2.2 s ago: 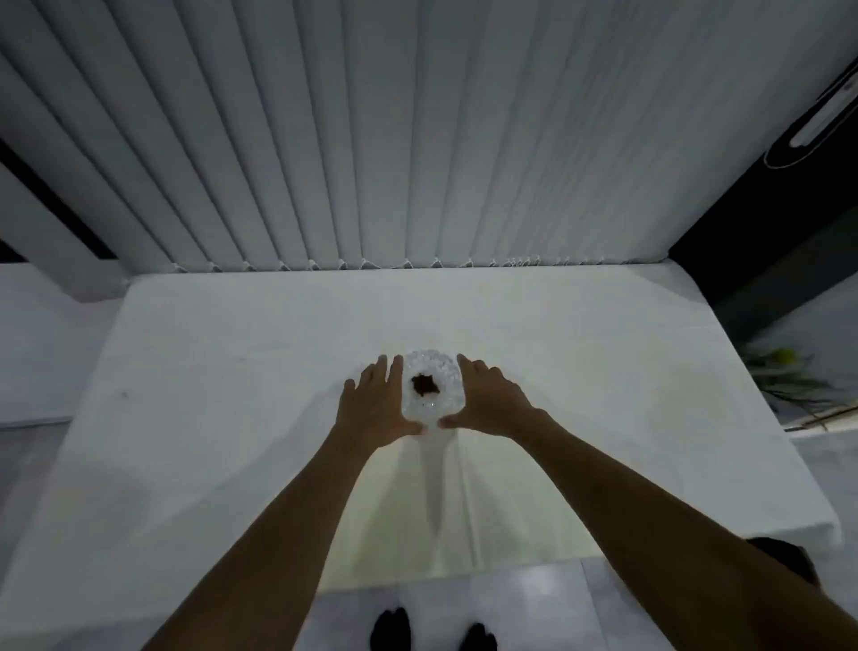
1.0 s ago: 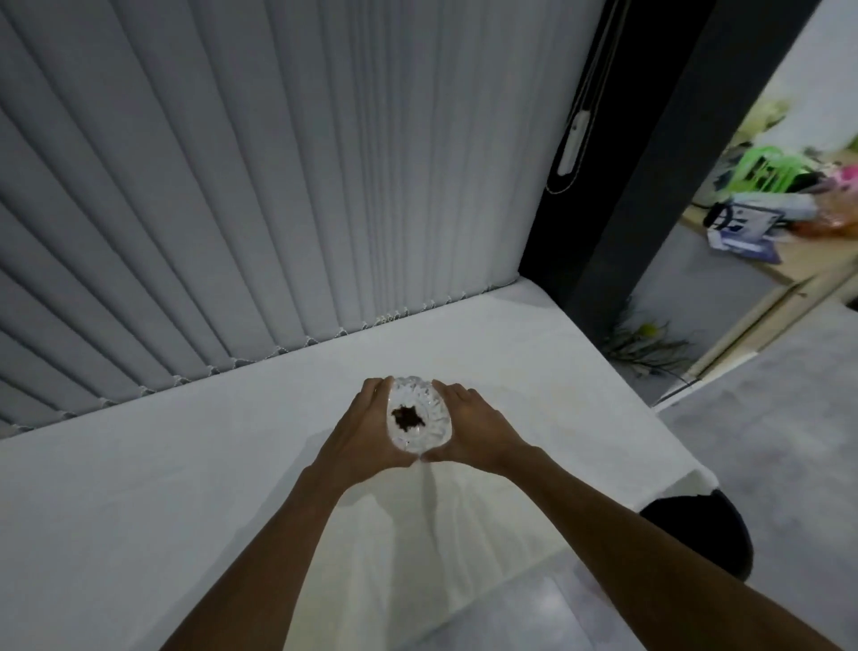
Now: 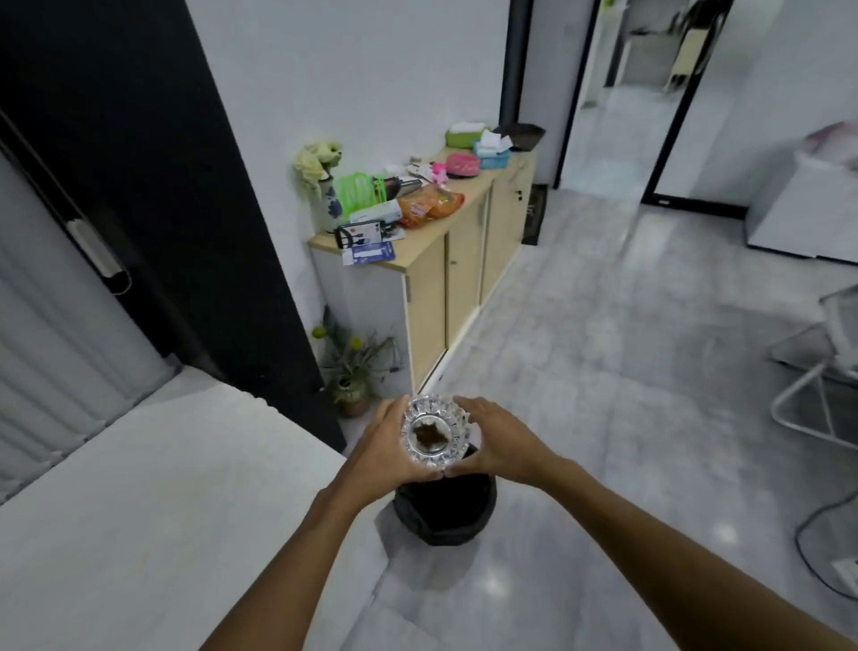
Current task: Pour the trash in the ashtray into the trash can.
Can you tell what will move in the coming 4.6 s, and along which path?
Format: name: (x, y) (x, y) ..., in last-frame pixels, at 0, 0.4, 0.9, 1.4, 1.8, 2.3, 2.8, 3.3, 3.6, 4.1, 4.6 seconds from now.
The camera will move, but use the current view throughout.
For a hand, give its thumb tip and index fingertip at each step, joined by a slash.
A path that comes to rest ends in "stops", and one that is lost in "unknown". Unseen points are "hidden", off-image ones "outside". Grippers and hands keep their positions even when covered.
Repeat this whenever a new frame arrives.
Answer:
clear glass ashtray: (434, 431) (450, 417) (452, 464) (449, 489) (445, 487) (443, 490) (439, 486) (444, 492) (451, 500) (434, 513) (434, 519)
left hand: (450, 474)/(428, 404) (452, 449)/(436, 392) (455, 488)/(435, 446) (450, 507)/(432, 482) (444, 472)/(438, 487) (435, 467)/(430, 498) (434, 466)/(429, 497) (430, 471)/(427, 498) (405, 482)/(395, 465) stops
right hand: (441, 472)/(450, 399) (461, 447)/(469, 399) (463, 486)/(466, 447) (460, 502)/(459, 479) (448, 473)/(456, 484) (441, 468)/(454, 482) (439, 510)/(445, 465) (444, 513)/(448, 469) (455, 519)/(451, 476) (446, 524)/(429, 489) (446, 531)/(429, 495)

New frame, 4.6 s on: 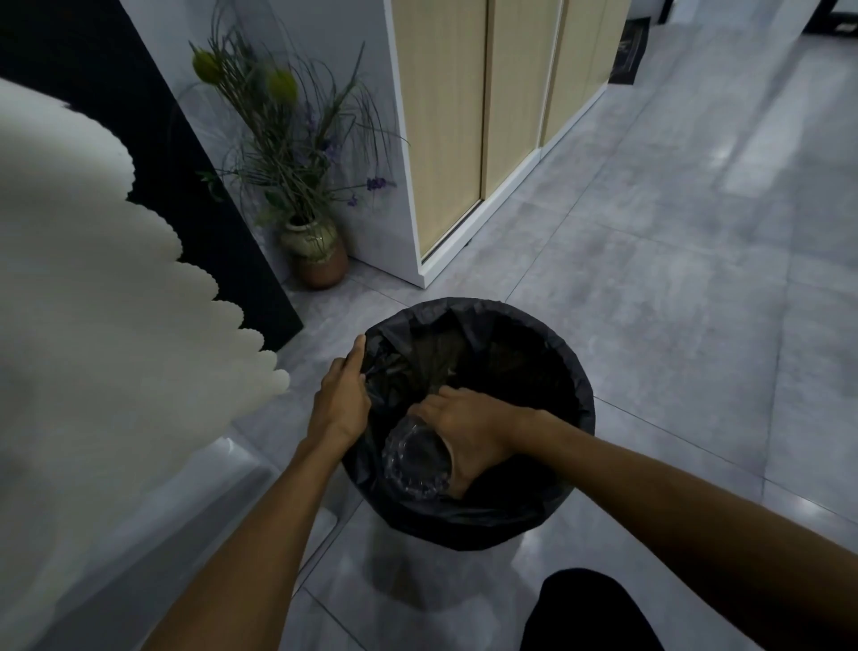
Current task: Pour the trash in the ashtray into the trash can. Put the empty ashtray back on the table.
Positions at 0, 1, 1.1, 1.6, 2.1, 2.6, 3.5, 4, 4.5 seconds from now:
clear glass ashtray: (417, 458) (422, 462) (423, 462) (445, 415) (447, 387) (455, 385) hidden hidden hidden
left hand: (357, 375)/(355, 330) (362, 377)/(361, 331) (361, 377)/(360, 332) (408, 363)/(397, 333) (441, 399)/(425, 369) (441, 404)/(428, 380) unknown
right hand: (441, 490)/(413, 406) (450, 497)/(418, 412) (448, 502)/(413, 416) (451, 458)/(451, 378) (445, 433)/(454, 348) (465, 421)/(468, 369) unknown

